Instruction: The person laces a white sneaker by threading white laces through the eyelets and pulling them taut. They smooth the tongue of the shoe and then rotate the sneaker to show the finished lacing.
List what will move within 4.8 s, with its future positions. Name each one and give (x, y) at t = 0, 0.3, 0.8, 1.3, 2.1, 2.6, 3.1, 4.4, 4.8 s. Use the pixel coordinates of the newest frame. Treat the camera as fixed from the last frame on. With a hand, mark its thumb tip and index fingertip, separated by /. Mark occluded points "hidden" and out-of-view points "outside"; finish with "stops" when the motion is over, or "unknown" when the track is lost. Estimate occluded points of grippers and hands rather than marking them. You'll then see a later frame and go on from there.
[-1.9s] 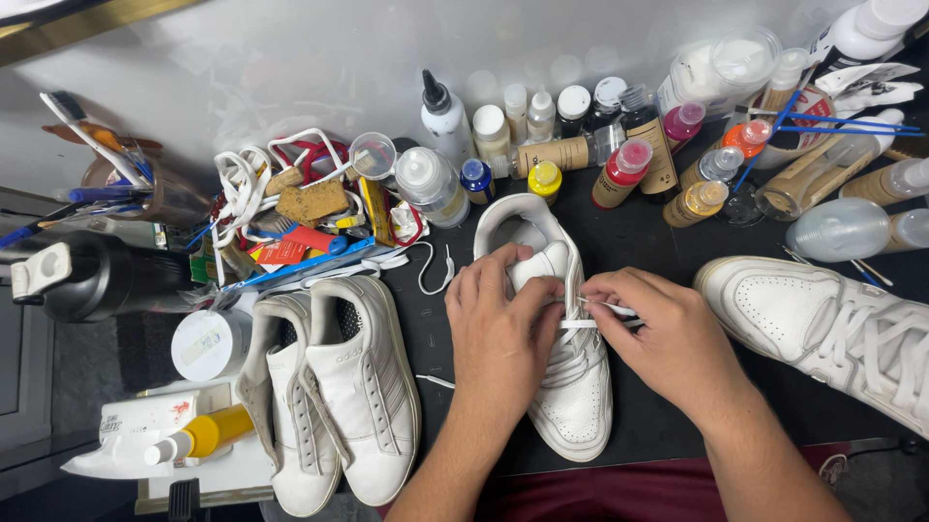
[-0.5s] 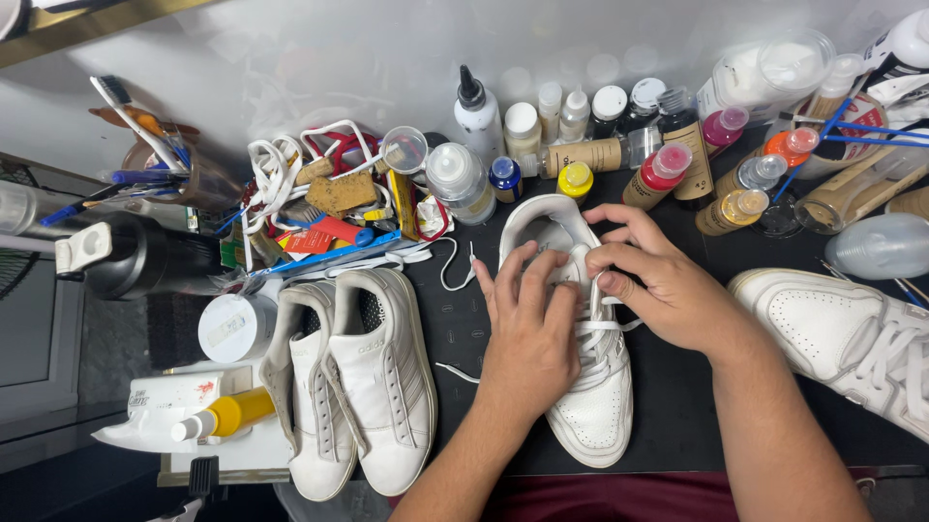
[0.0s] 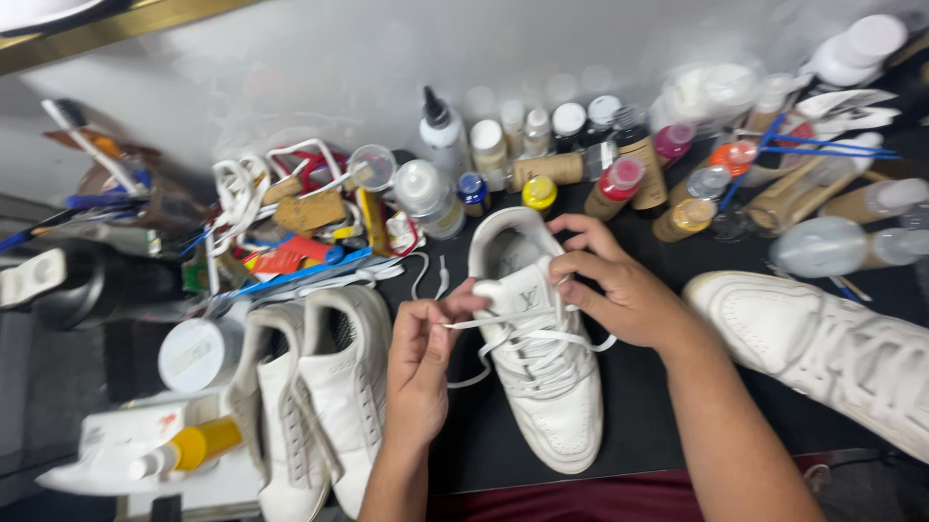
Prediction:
white LV sneaker: (537, 342) (465, 388) (461, 390) (546, 355) (568, 345) stops
white shoelace: (531, 339) (457, 382) (435, 375) (543, 359) (572, 348) (569, 344) (572, 338) (566, 344) (568, 345)
left hand: (437, 323)/(442, 321) (328, 392)/(335, 382) (192, 450)/(204, 447) (519, 341)/(510, 324) (565, 327)/(556, 310) (560, 306)/(547, 296) (556, 299)/(542, 295) (545, 281)/(527, 278) (545, 283)/(527, 282)
right hand: (558, 292)/(552, 283) (476, 334)/(471, 327) (467, 334)/(467, 326) (578, 339)/(570, 324) (591, 316)/(598, 307) (596, 326)/(588, 307) (594, 314)/(601, 307) (591, 327)/(594, 317) (597, 324)/(592, 303)

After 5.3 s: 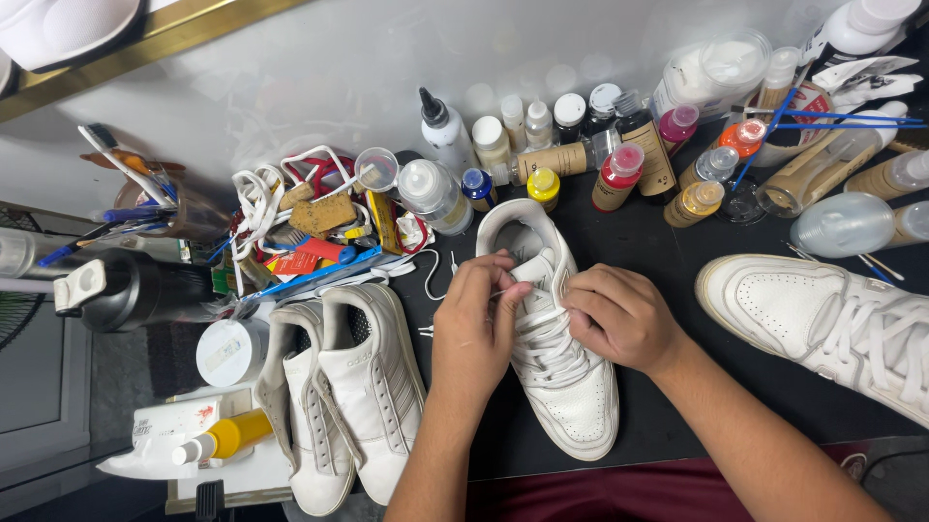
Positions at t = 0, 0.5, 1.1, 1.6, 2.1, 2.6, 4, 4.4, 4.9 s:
left hand: (522, 283)/(504, 279) (492, 260)/(489, 265) (531, 280)/(529, 255) (542, 277)/(530, 262) (536, 284)/(539, 278) (517, 257)/(536, 247) (549, 249)/(526, 241) (544, 222)/(516, 196) (558, 292)/(526, 279)
right hand: (571, 305)/(570, 300) (570, 319)/(568, 313) (543, 321)/(545, 265) (563, 305)/(556, 282) (554, 286)/(565, 276) (513, 332)/(508, 306) (546, 361)/(555, 308) (541, 309)/(553, 264) (547, 243)/(545, 234)

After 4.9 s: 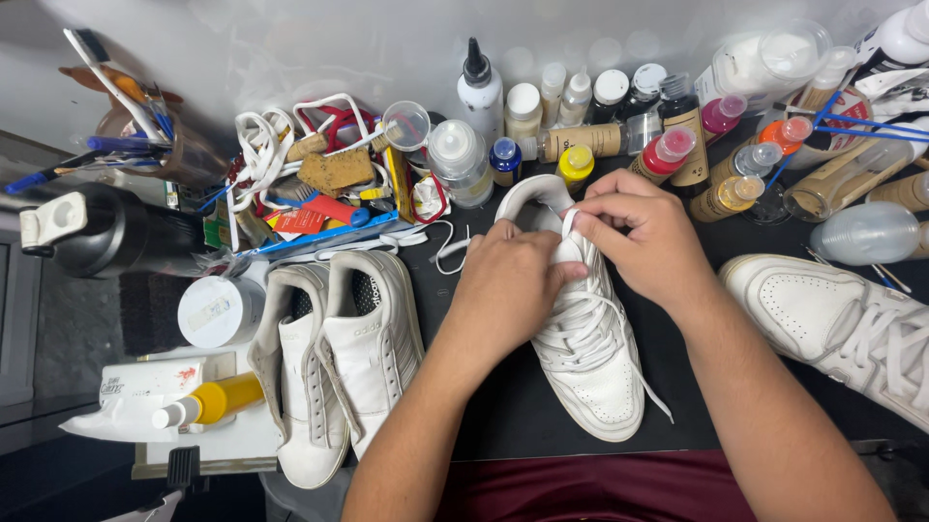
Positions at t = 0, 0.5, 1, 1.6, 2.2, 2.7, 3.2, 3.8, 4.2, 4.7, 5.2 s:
white LV sneaker: (576, 312) (575, 310) (582, 317) (580, 318) (582, 314) (577, 315) (580, 316) (585, 315) (586, 313) (580, 317) (557, 345)
white shoelace: (584, 316) (581, 319) (588, 327) (584, 326) (591, 307) (571, 302) (574, 320) (586, 328) (586, 332) (585, 333) (526, 364)
left hand: (588, 274)/(551, 257) (569, 269)/(561, 259) (554, 244)/(559, 231) (528, 234)/(525, 220) (557, 238)/(567, 225) (531, 242)/(533, 213) (513, 226)/(524, 195) (557, 238)/(557, 239) (544, 252)/(562, 228) (565, 296)/(521, 232) (563, 465)/(480, 349)
right hand: (578, 221)/(575, 212) (569, 230)/(572, 218) (604, 206)/(605, 197) (639, 392)/(664, 386) (641, 339)/(636, 323) (553, 239)/(547, 208) (566, 273)/(563, 257) (587, 281)/(566, 269) (596, 274)/(585, 242) (601, 285)/(592, 222) (694, 314)/(715, 265)

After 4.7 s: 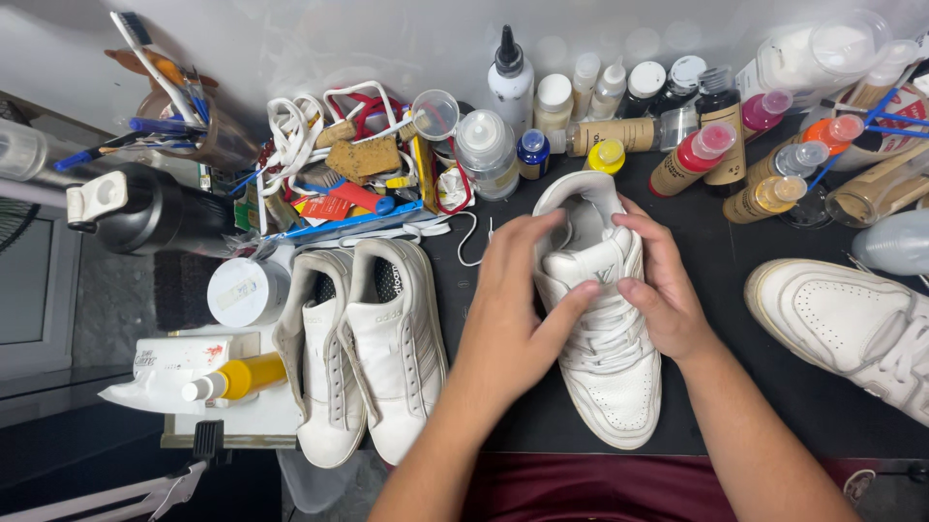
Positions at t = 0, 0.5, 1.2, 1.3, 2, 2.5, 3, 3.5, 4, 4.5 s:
white LV sneaker: (601, 312) (575, 341) (640, 363) (653, 351) (650, 336) (639, 325) (615, 405) (624, 443) (620, 439) (606, 389)
white shoelace: (605, 329) (542, 359) (572, 326) (566, 327) (604, 300) (604, 291) (602, 443) (622, 468) (645, 495) (590, 388)
left hand: (587, 291)/(543, 226) (576, 462)/(496, 343) (554, 468)/(568, 363) (550, 471)/(537, 346) (562, 448)/(519, 393) (553, 436)/(462, 351) (478, 414)/(458, 330) (514, 482)/(514, 404) (502, 452)/(500, 383) (456, 322)/(467, 296)
right hand: (622, 282)/(615, 219) (715, 315)/(739, 266) (781, 356)/(714, 263) (782, 361)/(709, 264) (801, 342)/(722, 255) (798, 337)/(728, 250) (765, 337)/(683, 316) (802, 385)/(755, 378) (774, 372)/(738, 369) (794, 349)/(683, 317)

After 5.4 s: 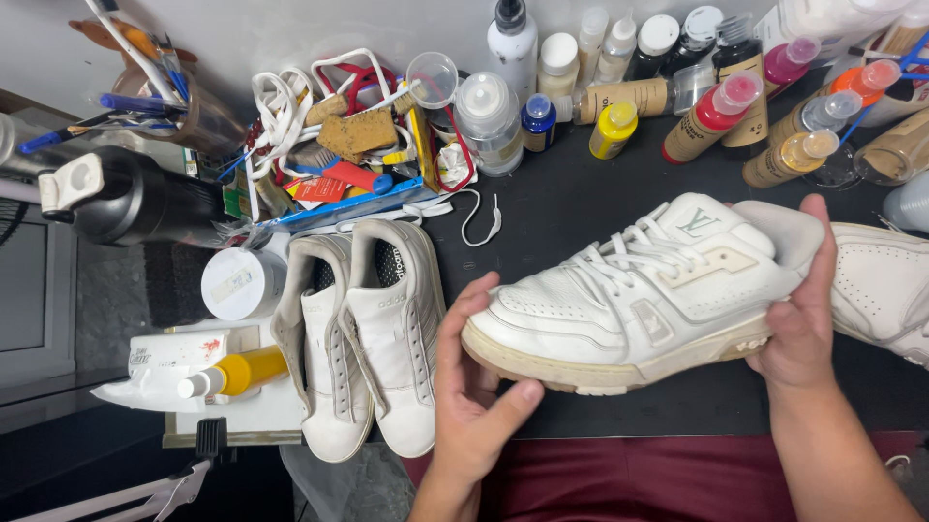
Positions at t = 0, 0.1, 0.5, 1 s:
left hand: (532, 384)/(481, 296) (556, 407)/(500, 309) (570, 411)/(523, 320) (584, 403)/(537, 326)

